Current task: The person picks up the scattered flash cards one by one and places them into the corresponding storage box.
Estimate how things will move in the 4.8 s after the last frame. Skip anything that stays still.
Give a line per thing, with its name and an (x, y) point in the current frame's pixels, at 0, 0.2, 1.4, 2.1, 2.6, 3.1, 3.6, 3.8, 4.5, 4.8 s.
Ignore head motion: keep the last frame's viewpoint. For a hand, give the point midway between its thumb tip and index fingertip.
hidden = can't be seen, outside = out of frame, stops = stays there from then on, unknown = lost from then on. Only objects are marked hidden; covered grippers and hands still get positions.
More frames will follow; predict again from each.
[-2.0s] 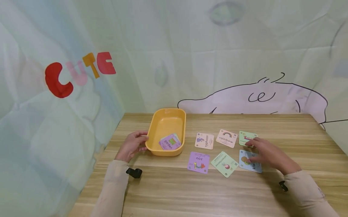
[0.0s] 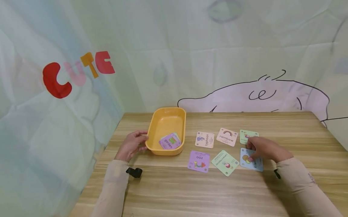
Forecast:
blue kiwi fruit flash card: (252, 160) (252, 160) (252, 158) (252, 154) (249, 147) (246, 144) (242, 141) (239, 140) (232, 137) (229, 137)
right hand: (241, 154) (241, 155) (240, 153) (240, 150) (238, 143) (236, 140) (233, 137) (232, 136) (225, 134) (222, 133)

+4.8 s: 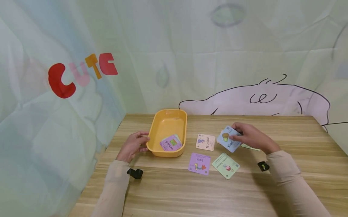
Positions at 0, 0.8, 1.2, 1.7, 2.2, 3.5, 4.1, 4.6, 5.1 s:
blue kiwi fruit flash card: (230, 139) (222, 136) (217, 135) (212, 134) (206, 133) (193, 131) (188, 130) (186, 129) (182, 131)
right hand: (222, 136) (215, 133) (211, 132) (205, 131) (199, 129) (187, 128) (183, 127) (181, 127) (178, 130)

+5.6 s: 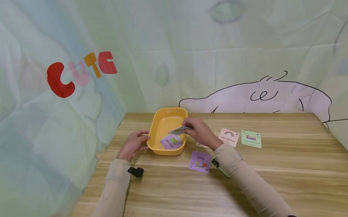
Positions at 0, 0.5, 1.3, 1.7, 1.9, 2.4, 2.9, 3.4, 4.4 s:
blue kiwi fruit flash card: (180, 131) (178, 131) (175, 130) (175, 130) (174, 130) (173, 132) stops
right hand: (176, 130) (174, 130) (171, 130) (170, 129) (170, 129) stops

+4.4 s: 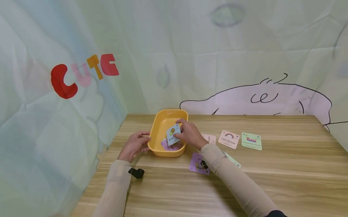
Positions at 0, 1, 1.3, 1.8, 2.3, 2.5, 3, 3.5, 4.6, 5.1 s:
blue kiwi fruit flash card: (174, 134) (174, 136) (167, 144) stops
right hand: (169, 129) (168, 129) (167, 129) (168, 129) (171, 131) (179, 131) (202, 131) (221, 133) (240, 138) (240, 139)

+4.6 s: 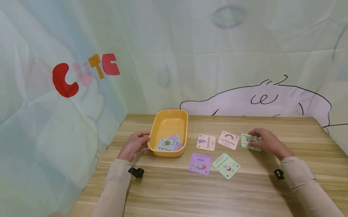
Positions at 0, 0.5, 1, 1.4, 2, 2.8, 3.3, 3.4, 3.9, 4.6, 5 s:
right hand: (240, 139) (240, 140) (241, 141) (242, 140) (243, 139) (245, 139) (247, 138) stops

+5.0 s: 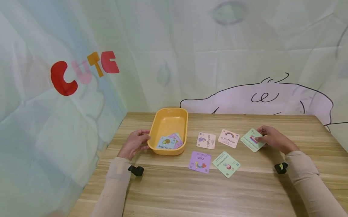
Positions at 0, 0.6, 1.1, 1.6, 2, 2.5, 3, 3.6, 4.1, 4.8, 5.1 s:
green dragon boat flash card: (253, 140) (252, 138) (252, 137) (250, 136) (248, 135) (244, 134) (240, 133) (233, 131) (228, 130) (222, 130) (219, 130)
right hand: (247, 136) (246, 132) (245, 131) (244, 130) (242, 129) (238, 128) (233, 127) (227, 125) (222, 125) (215, 124) (213, 123)

